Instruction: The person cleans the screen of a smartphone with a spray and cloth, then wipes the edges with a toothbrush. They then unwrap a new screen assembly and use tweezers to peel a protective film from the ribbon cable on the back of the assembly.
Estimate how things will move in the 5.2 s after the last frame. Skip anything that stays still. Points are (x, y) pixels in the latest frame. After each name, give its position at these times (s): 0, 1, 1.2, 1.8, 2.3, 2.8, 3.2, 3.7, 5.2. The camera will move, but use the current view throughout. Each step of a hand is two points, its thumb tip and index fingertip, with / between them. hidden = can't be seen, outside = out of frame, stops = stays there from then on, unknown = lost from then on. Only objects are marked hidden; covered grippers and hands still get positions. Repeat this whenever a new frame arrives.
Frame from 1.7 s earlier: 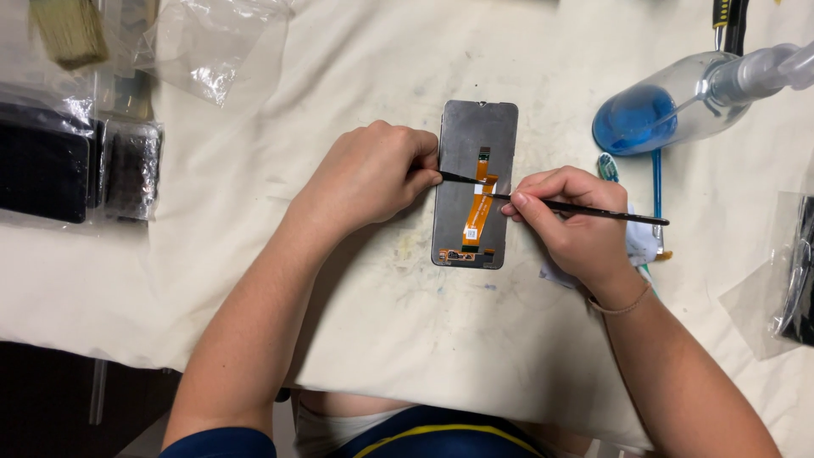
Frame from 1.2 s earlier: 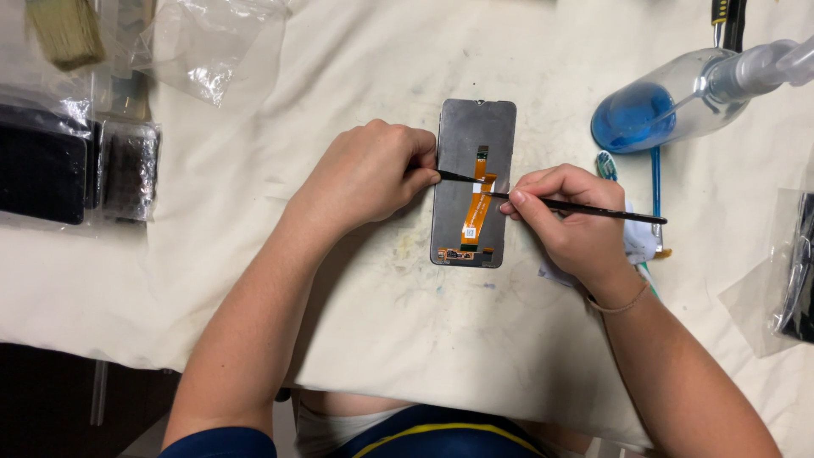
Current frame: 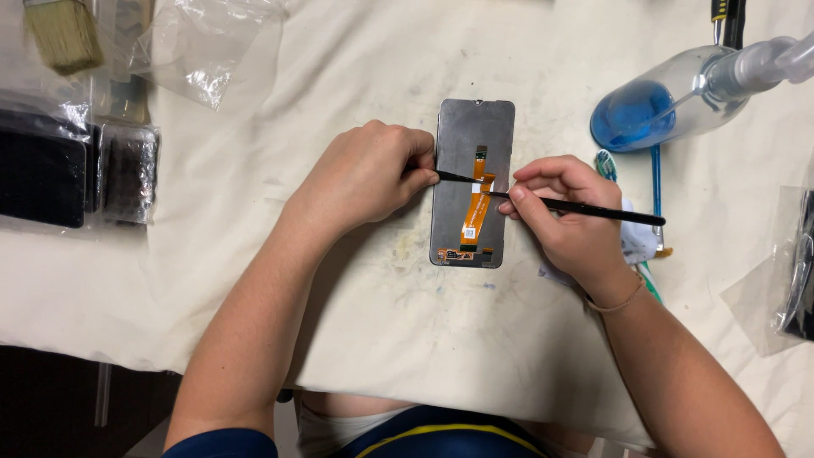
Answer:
long black metal tweezers: (576, 207) (577, 205) (575, 206) (583, 213) (598, 209) (598, 210) (595, 176) (571, 167) (569, 190)
right hand: (512, 189)/(516, 177) (510, 191)/(510, 178) (510, 191)/(511, 180) (518, 188)/(519, 175) (550, 166)/(556, 162) (550, 170)/(556, 163) (534, 146)/(547, 154) (512, 150)/(526, 156) (502, 189)/(513, 182)

